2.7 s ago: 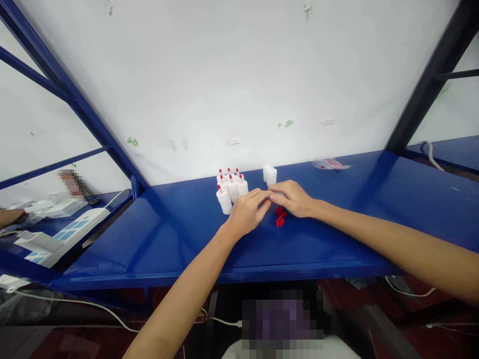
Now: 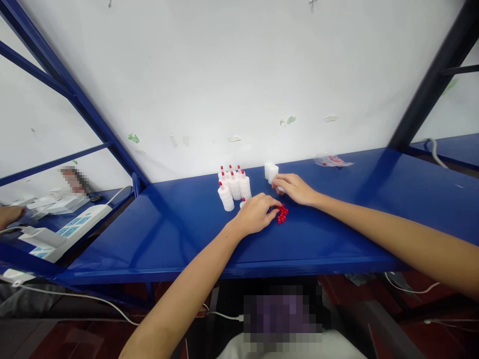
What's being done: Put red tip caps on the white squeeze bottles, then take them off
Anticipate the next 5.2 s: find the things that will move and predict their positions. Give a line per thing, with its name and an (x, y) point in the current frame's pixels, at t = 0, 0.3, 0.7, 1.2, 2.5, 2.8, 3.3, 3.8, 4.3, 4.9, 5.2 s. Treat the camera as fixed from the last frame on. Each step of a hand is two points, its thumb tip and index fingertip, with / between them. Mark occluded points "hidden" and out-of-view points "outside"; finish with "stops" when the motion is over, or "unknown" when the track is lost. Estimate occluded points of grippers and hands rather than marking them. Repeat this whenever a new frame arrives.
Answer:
white squeeze bottle: (280, 186) (281, 187) (284, 189) (274, 195) (245, 203) stops
white squeeze bottle: hidden hidden hidden hidden hidden (280, 190) (284, 195) (285, 199) (283, 196) (244, 191) hidden
red tip cap: hidden (281, 207) (275, 190) hidden (242, 194) stops
left hand: (278, 210)/(283, 208) (279, 211)/(282, 210) (274, 194)/(276, 192) (274, 197)/(278, 195) (243, 197)/(244, 194) (256, 193)/(257, 188) (276, 193)/(279, 185) (277, 198)/(283, 189) (280, 197)/(280, 179) (243, 186)/(244, 183) (243, 190)/(244, 185)
right hand: (273, 180)/(274, 190) (273, 181)/(274, 190) (276, 179)/(281, 196) (272, 193)/(270, 200) (271, 182)/(273, 185) (272, 179)/(278, 186) (274, 187)/(273, 184) (276, 194)/(269, 194) (277, 193)/(267, 190) (280, 180)/(284, 184) (283, 179)/(277, 184)

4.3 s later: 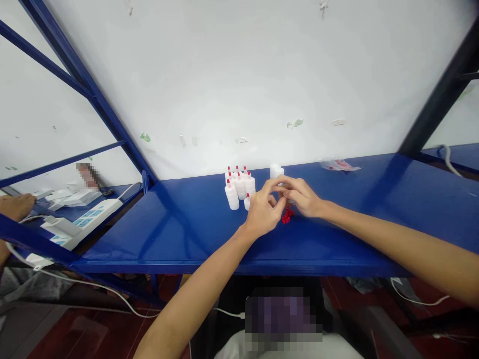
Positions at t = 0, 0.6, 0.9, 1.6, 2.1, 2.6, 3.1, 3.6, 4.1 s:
white squeeze bottle: (288, 197) (250, 191) hidden hidden hidden hidden hidden hidden hidden
left hand: (285, 198)/(286, 180) (249, 187)/(250, 184) (249, 190)/(250, 185) (292, 225)/(279, 219) (293, 221)/(281, 220) (291, 219)/(281, 221) (282, 201)/(277, 202) (281, 207)/(280, 209) (287, 211)/(283, 213)
right hand: (283, 194)/(273, 191) (285, 181)/(289, 186) (289, 181)/(283, 185) (280, 187)/(279, 196) (282, 184)/(283, 190) (282, 183)/(282, 192) (279, 193)/(279, 199) (279, 202)/(277, 200) (280, 207)/(276, 200)

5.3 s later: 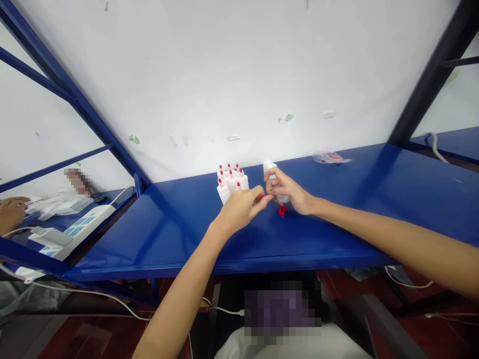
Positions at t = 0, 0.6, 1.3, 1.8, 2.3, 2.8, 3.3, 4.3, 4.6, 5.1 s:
white squeeze bottle: (281, 193) (278, 197) (263, 186) (252, 178) (241, 184) hidden hidden hidden hidden hidden
white squeeze bottle: (271, 169) (271, 169) (271, 169) (271, 169) (271, 172) (277, 178) (278, 184) (278, 188) (274, 190) (267, 193)
left hand: (268, 197)/(260, 205) (274, 205)/(272, 205) (275, 205)/(275, 201) (249, 172)/(242, 186) (242, 178)/(230, 186) (236, 185)/(227, 187) (279, 181)/(270, 188) (271, 203)/(263, 204) (272, 199)/(271, 198) (272, 200)/(274, 199)
right hand: (275, 191)/(267, 183) (274, 205)/(263, 190) (272, 199)/(265, 186) (283, 166)/(280, 161) (274, 164)/(278, 165) (274, 172)/(278, 173) (272, 183)/(271, 183) (274, 191)/(275, 195) (269, 197)/(273, 201) (267, 199)/(274, 203)

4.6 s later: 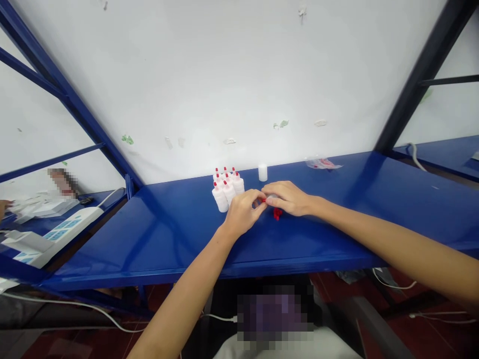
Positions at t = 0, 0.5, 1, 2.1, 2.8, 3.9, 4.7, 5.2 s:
white squeeze bottle: (269, 193) (262, 196) (256, 199) hidden (244, 208) hidden hidden hidden
white squeeze bottle: hidden hidden hidden (273, 188) (279, 189) hidden (246, 208) hidden
red tip cap: (264, 199) (256, 198) (247, 196) hidden (245, 203) hidden hidden hidden
red tip cap: hidden hidden hidden hidden (280, 216) hidden (241, 200) hidden
left hand: (268, 202)/(266, 201) (267, 203)/(270, 203) (254, 197)/(252, 198) (277, 223)/(284, 217) (278, 220)/(281, 220) (266, 201)/(271, 199) (242, 202)/(245, 197) (261, 206)/(267, 204)
right hand: (265, 200)/(269, 205) (263, 202)/(269, 206) (266, 187)/(266, 192) (269, 180)/(269, 192) (272, 182)/(276, 195) (265, 199)/(265, 203) (267, 182)/(268, 191) (260, 207)/(258, 201)

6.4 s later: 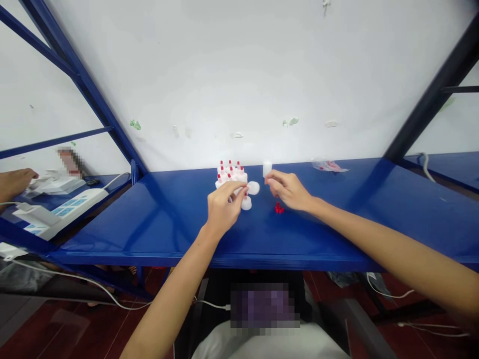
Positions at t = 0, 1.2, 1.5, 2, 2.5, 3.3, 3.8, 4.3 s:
white squeeze bottle: hidden (284, 188) (283, 185) (287, 175) (284, 178) (283, 179) (276, 186) (273, 191)
red tip cap: hidden hidden hidden hidden (276, 208) (278, 204) (270, 189) hidden
left hand: (247, 190)/(248, 187) (275, 212)/(282, 203) (280, 212)/(283, 205) (279, 211)/(280, 211) (278, 211)/(280, 209) (279, 204)/(280, 204) (269, 191)/(271, 188) (269, 193)/(271, 192)
right hand: (266, 182)/(266, 186) (278, 187)/(283, 180) (274, 190)/(278, 186) (276, 175)/(279, 179) (272, 183)/(278, 183) (274, 175)/(276, 179) (269, 189)/(270, 192) (266, 195)/(266, 197)

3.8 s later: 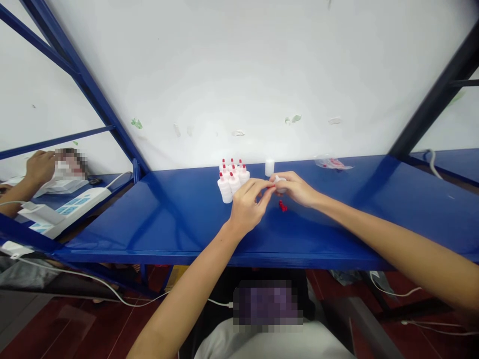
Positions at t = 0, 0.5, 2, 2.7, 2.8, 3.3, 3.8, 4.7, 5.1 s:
white squeeze bottle: (280, 183) (277, 189) (249, 190) hidden hidden hidden hidden hidden hidden
white squeeze bottle: hidden hidden (280, 173) (274, 180) (274, 180) (270, 186) (251, 186) hidden hidden
white squeeze bottle: (269, 168) (269, 168) (269, 168) (269, 168) (269, 168) (269, 168) (269, 168) (288, 179) (288, 183)
red tip cap: (273, 186) hidden (246, 180) hidden hidden hidden hidden hidden hidden
left hand: (273, 189)/(275, 186) (272, 190)/(274, 190) (247, 183)/(249, 176) (266, 194)/(275, 191) (266, 194)/(275, 191) (262, 185)/(265, 182) (252, 175)/(254, 174) (272, 196)/(276, 193) (282, 211)/(293, 205)
right hand: (273, 187)/(273, 190) (270, 193)/(269, 195) (271, 173)/(267, 162) (266, 192)/(270, 200) (266, 191)/(271, 199) (268, 183)/(260, 179) (269, 162)/(273, 160) (283, 176)/(282, 173) (275, 171)/(280, 178)

